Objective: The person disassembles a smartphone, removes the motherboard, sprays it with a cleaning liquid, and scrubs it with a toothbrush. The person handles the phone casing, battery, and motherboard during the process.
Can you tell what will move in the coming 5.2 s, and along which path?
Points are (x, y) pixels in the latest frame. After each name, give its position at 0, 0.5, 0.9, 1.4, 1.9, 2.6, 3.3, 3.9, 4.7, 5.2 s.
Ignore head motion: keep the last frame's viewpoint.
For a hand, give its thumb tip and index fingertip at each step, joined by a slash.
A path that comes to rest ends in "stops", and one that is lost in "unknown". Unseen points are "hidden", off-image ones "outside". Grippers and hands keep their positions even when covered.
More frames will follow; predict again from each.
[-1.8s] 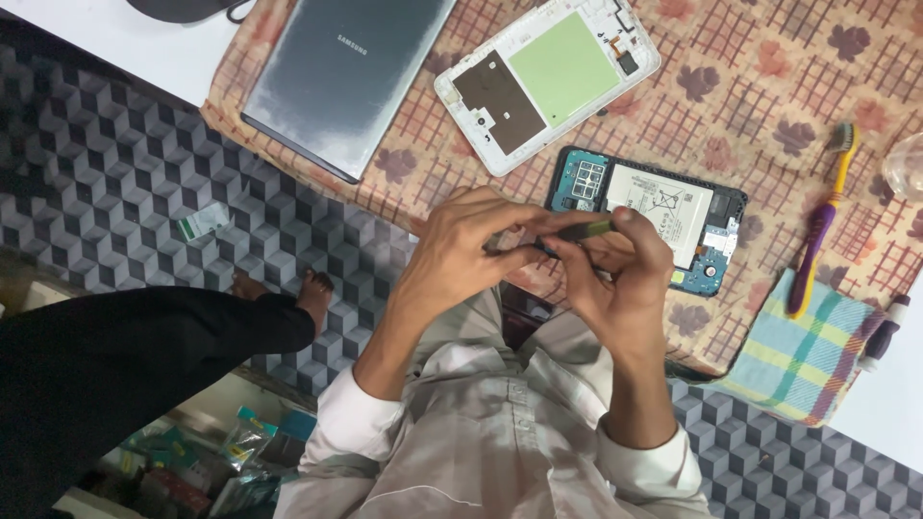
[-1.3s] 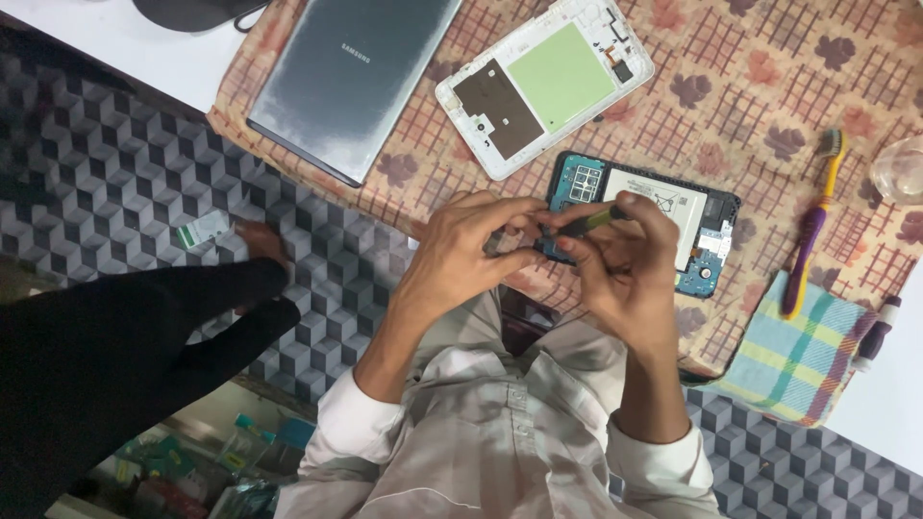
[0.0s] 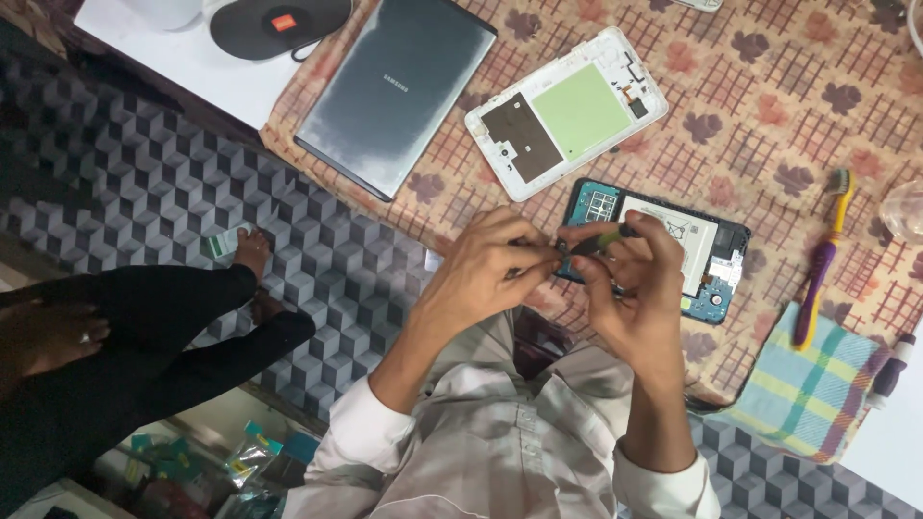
black and green screwdriver: (597, 241) (595, 242) (591, 240) (725, 267) (717, 270) (710, 269) (709, 267) (707, 268) (699, 272) (696, 269)
left hand: (549, 274)/(552, 260) (548, 275)/(551, 261) (550, 276)/(554, 262) (538, 286)/(539, 253) (539, 264)/(536, 245) (533, 298)/(534, 242) (533, 225)/(534, 216) (552, 146)/(549, 138) (373, 217)/(370, 198) (531, 240)/(513, 218)
right hand: (574, 260)/(623, 210) (576, 257)/(623, 208) (565, 263)/(620, 212) (671, 263)/(804, 262) (668, 271)/(790, 260) (663, 269)/(779, 256) (662, 269)/(780, 254) (660, 266)/(772, 249) (652, 275)/(775, 258) (648, 273)/(763, 255)

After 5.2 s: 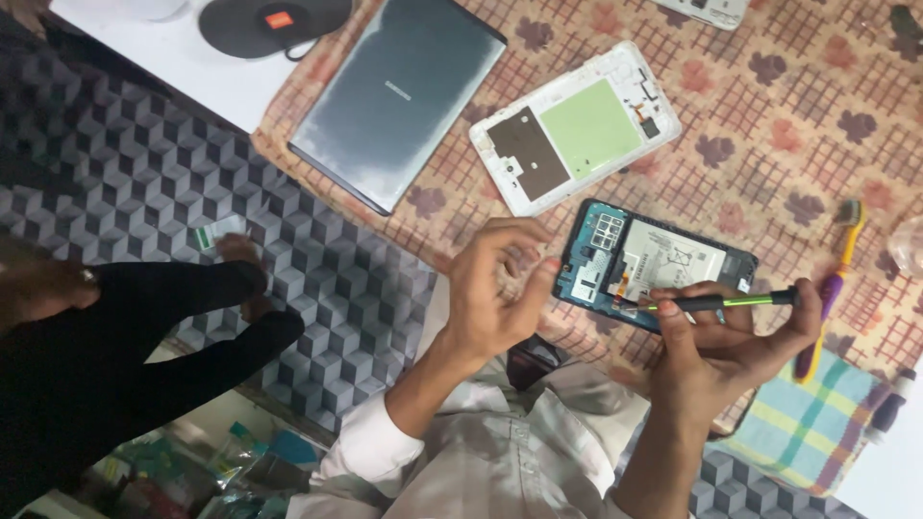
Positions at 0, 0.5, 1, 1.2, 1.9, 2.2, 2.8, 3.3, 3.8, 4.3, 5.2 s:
black and green screwdriver: (718, 301) (737, 307) (804, 334) (792, 337) (818, 344) (824, 347) (836, 365) (826, 347) (693, 314) (750, 274) (826, 271)
blue motherboard: (617, 308) (617, 308) (617, 308) (617, 308) (637, 309) (636, 310) (635, 300) (620, 211) (602, 225) (616, 259) (625, 274)
black phone chassis with white battery: (655, 271) (655, 271) (655, 271) (655, 271) (655, 271) (655, 271) (655, 271) (655, 271) (677, 262) (719, 197) (727, 200)
left hand: (549, 265)/(531, 241) (589, 311)/(583, 243) (589, 312)/(579, 226) (594, 310)/(583, 225) (614, 283)/(586, 212) (583, 287)/(580, 210) (561, 269)/(561, 207) (526, 235)/(520, 181) (511, 244)/(513, 189) (519, 262)/(517, 236) (540, 259)/(548, 243)
right hand: (667, 302)/(791, 293) (692, 299)/(817, 301) (747, 317)/(886, 348) (751, 325)/(860, 342) (788, 324)/(891, 363) (795, 328)/(890, 367) (815, 350)/(903, 389) (793, 328)/(861, 326) (650, 310)/(686, 294) (717, 267)/(739, 255) (835, 336)/(860, 326)

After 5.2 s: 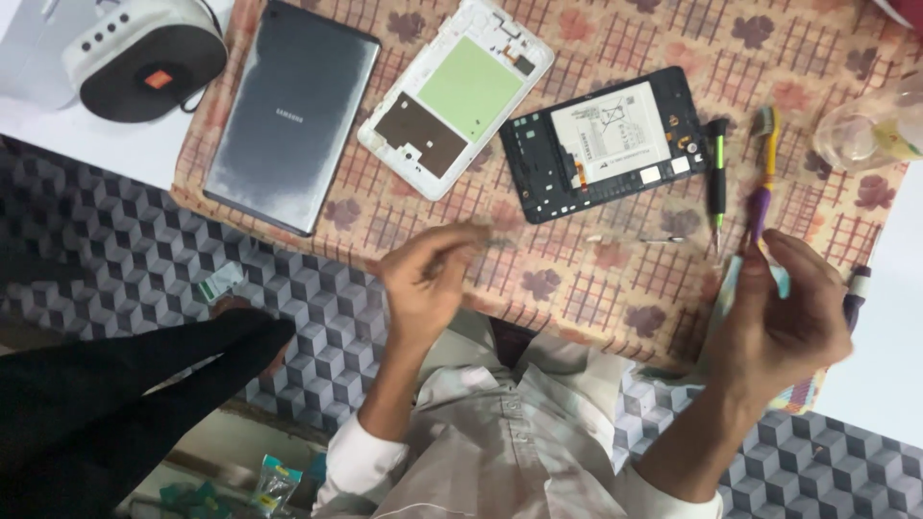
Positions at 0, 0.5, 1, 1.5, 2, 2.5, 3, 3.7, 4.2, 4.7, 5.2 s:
blue motherboard: (562, 239) (493, 200) (454, 172) (454, 196) (434, 198) (409, 189) (406, 180) (397, 190) (395, 187) (407, 168) (398, 157)
clear spray bottle: (874, 127) outside (724, 258) (554, 280) (490, 259) (478, 317) (520, 294) (383, 308) (377, 310) (474, 284) (338, 310)
left hand: (466, 248)/(467, 231) (400, 230)/(416, 199) (281, 187)/(358, 185) (290, 192)/(381, 208) (277, 188)/(367, 208) (238, 159)/(352, 179) (262, 171)/(355, 190) (260, 158)/(349, 139) (264, 160)/(358, 134) (268, 165)/(365, 140) (250, 159)/(335, 138)
right hand: (760, 255)/(780, 239) outside (671, 277)/outside (552, 288)/(652, 226) (465, 270)/(515, 196) (480, 320)/(587, 189) (567, 293)/(638, 182) (380, 298)/(330, 244) (376, 303)/(328, 234) (475, 288)/(537, 163) (355, 307)/(260, 236)

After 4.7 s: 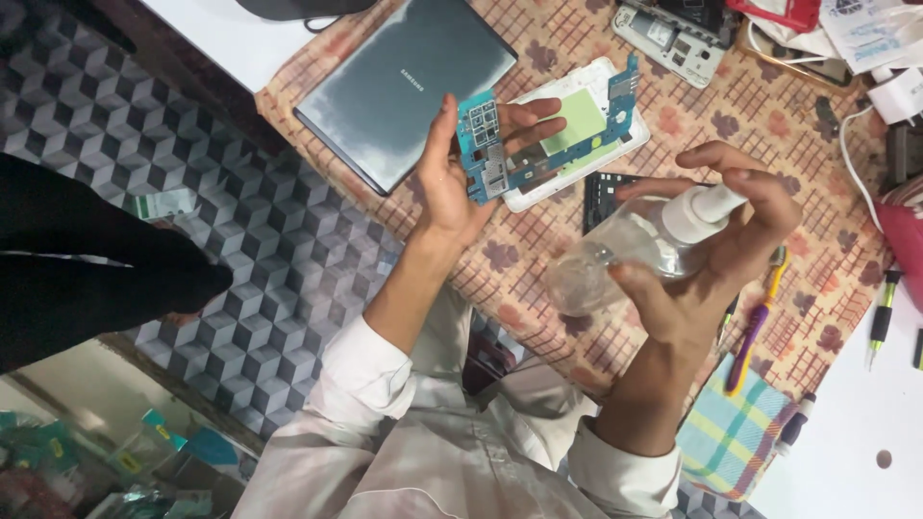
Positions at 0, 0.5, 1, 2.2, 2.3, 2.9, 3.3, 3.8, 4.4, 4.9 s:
blue motherboard: (562, 157) (567, 145) (582, 143) (570, 140) (534, 159) (610, 175) (614, 167) (586, 164) (556, 147) (576, 155)
clear spray bottle: (630, 252) (528, 226) (533, 223) (523, 204) (558, 202) (587, 261) (599, 271) (577, 254) (565, 252) (561, 253)
left hand: (440, 99)/(530, 122) (422, 86)/(514, 108) (419, 86)/(515, 107) (425, 87)/(516, 107) (423, 86)/(516, 102) (488, 123)/(580, 174) (528, 121)/(607, 161) (489, 112)/(571, 149) (440, 129)/(536, 154) (443, 133)/(544, 164)
right hand: (621, 258)/(734, 182) (501, 239)/(530, 136) (500, 229)/(527, 138) (487, 195)/(523, 131) (509, 191)/(570, 134) (546, 249)/(655, 200) (580, 246)/(645, 228) (552, 228)/(606, 188) (615, 185)/(620, 123) (590, 191)/(624, 108)

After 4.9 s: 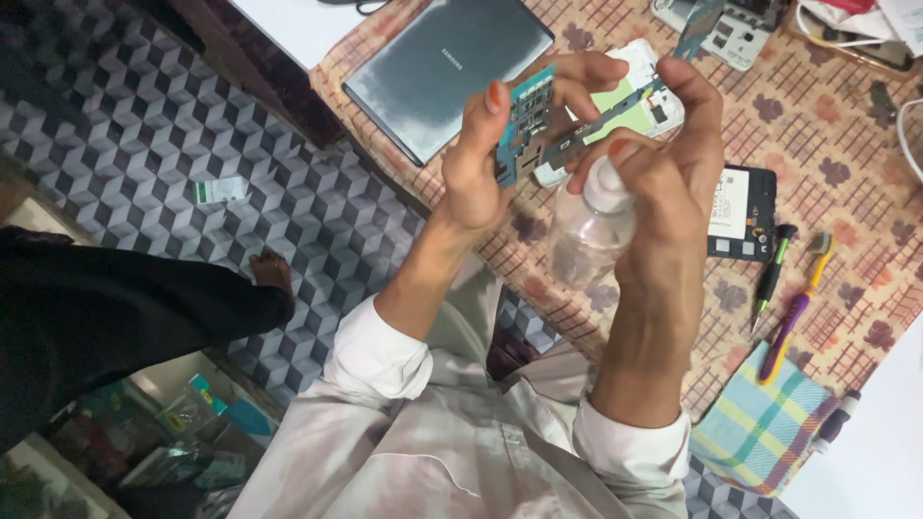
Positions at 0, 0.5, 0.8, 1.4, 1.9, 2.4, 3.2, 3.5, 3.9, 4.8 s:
blue motherboard: (611, 115) (629, 119) (631, 112) (608, 85) (612, 66) (549, 139) (538, 189) (544, 174) (593, 165) (640, 139)
clear spray bottle: (594, 223) (594, 236) (580, 241) (582, 242) (576, 243) (598, 252) (604, 258) (606, 247) (605, 278) (598, 268)
left hand: (480, 93)/(579, 130) (518, 124)/(604, 150) (530, 131)/(605, 155) (413, 67)/(544, 116) (422, 91)/(564, 120) (358, 88)/(479, 97) (242, 157)/(421, 222) (303, 133)/(447, 200) (413, 122)/(531, 194) (520, 110)/(605, 160)
right hand: (625, 156)/(663, 76) (617, 169)/(649, 103) (600, 194)/(635, 120) (599, 186)/(626, 113) (582, 181)/(625, 125) (650, 218)/(658, 165) (670, 216)/(687, 210) (689, 199)/(696, 161) (686, 244)/(705, 204) (661, 219)/(694, 196)

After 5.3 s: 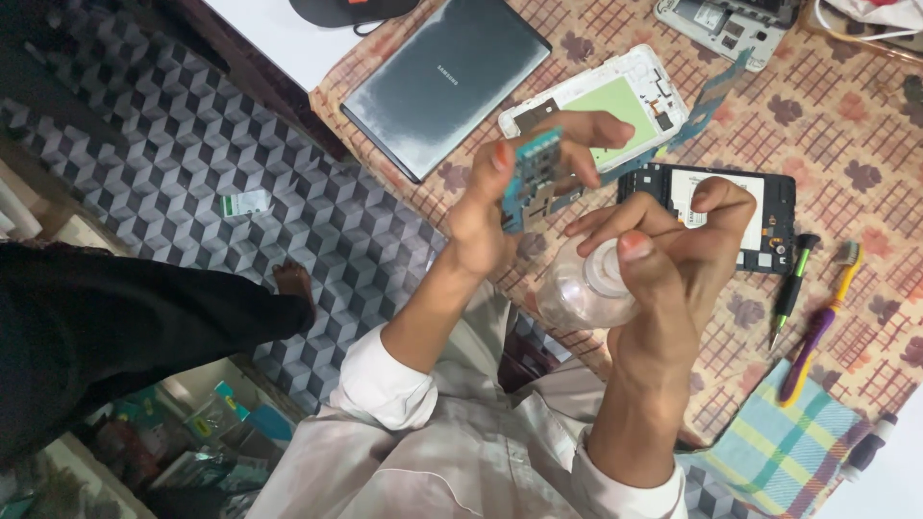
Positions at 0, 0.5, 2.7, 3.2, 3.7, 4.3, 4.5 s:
blue motherboard: (623, 169) (630, 132) (612, 271) (617, 266) (616, 274) stops
clear spray bottle: (588, 284) (570, 289) hidden (897, 290) hidden hidden hidden
yellow and purple toothbrush: (819, 323) (819, 323) (819, 323) (819, 323) (807, 316) (715, 326) (663, 300)
left hand: (490, 140)/(577, 198) (419, 88)/(547, 155) (528, 159)/(589, 208) (529, 161)/(592, 210) (555, 176)/(614, 218) (559, 180)/(602, 241) (550, 176)/(599, 234)
right hand: (632, 244)/(689, 208) (586, 246)/(659, 216) unknown

